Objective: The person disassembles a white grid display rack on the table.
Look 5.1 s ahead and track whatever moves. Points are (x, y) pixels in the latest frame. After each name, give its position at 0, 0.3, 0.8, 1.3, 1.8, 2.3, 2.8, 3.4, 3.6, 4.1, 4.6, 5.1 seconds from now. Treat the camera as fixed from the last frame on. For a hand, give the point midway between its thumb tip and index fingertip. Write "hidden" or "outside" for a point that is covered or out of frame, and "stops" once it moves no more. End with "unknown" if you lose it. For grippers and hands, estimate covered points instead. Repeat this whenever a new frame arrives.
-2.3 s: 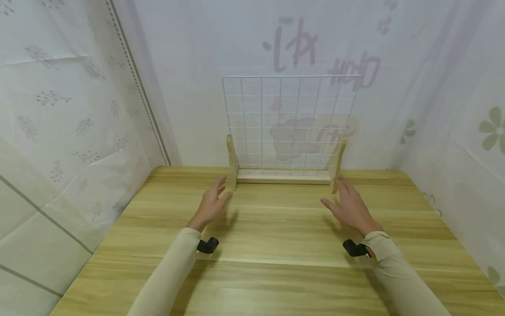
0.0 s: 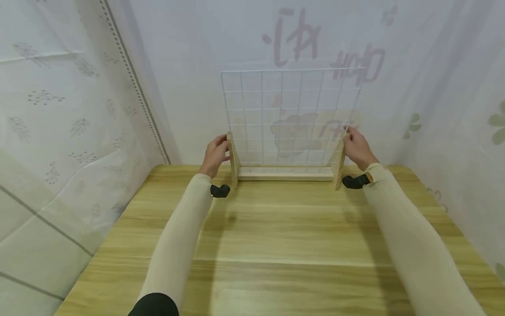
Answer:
white wire grid panel: (290, 122) (291, 123) (289, 123) (288, 124) (288, 126) (287, 127) (281, 127) (278, 130) (276, 130) (272, 133) (264, 137) (261, 137)
wooden rack stand: (286, 175) (286, 175) (286, 175) (285, 177) (285, 178) (284, 180) (280, 182) (278, 185) (276, 185) (274, 188) (267, 189) (266, 190)
left hand: (223, 136) (223, 132) (224, 134) (223, 137) (221, 141) (220, 145) (214, 147) (212, 156) (210, 159) (205, 166) (198, 170) (195, 170)
right hand: (342, 128) (340, 129) (340, 129) (339, 131) (339, 131) (337, 129) (333, 130) (329, 131) (326, 130) (322, 131) (314, 131) (312, 132)

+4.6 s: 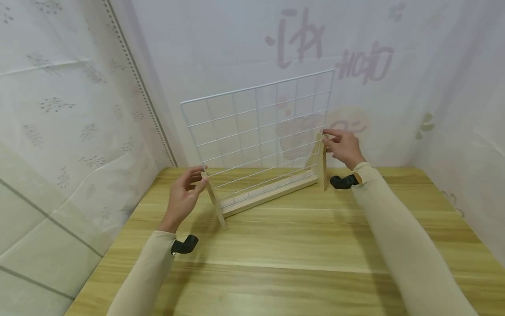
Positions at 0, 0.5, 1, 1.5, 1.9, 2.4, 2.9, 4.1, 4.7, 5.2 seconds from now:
white wire grid panel: (267, 140) (265, 140) (265, 140) (265, 140) (265, 140) (265, 140) (265, 140) (265, 140) (266, 123) (266, 124)
right hand: (319, 133) (317, 134) (316, 133) (287, 150) (279, 149) (276, 146) (275, 148) (276, 146) (278, 131) (275, 132)

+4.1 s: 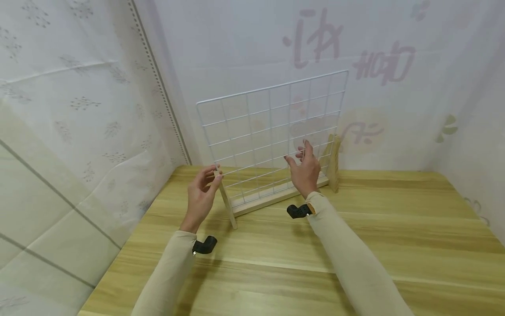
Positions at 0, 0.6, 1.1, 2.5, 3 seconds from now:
white wire grid panel: (279, 140) (281, 124) (281, 124) (280, 75) (296, 54)
right hand: (290, 147) (293, 132) (290, 132) (301, 99) (314, 79)

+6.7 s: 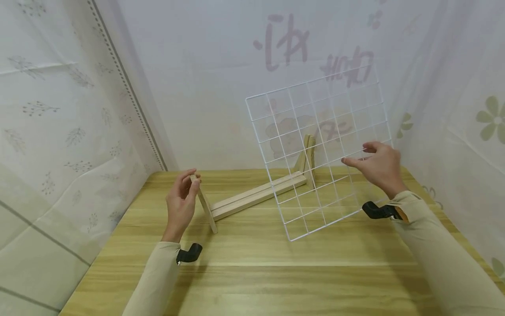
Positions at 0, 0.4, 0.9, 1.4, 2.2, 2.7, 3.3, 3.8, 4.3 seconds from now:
white wire grid panel: (324, 153) (330, 171) (339, 190) (347, 205) (358, 219) (360, 226) (363, 233) (366, 237) (368, 237)
right hand: (348, 153) (353, 164) (358, 180) (364, 192) (372, 207) (373, 214) (374, 223) stops

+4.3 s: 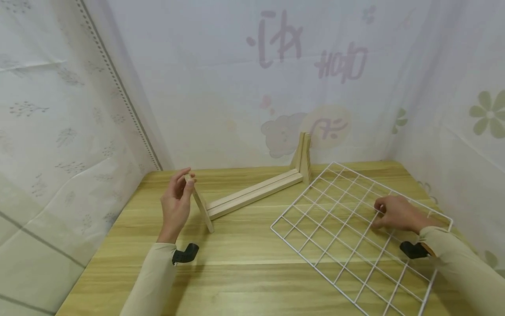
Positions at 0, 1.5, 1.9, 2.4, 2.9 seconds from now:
white wire grid panel: (364, 234) (357, 231) (354, 229) (345, 226) (340, 227)
wooden rack stand: (258, 193) (254, 209) (254, 210) (256, 211) (255, 217)
left hand: (184, 175) (190, 221) (209, 241) (232, 250) (242, 262)
right hand: (370, 224) (361, 217) (357, 215) (347, 212) (336, 209)

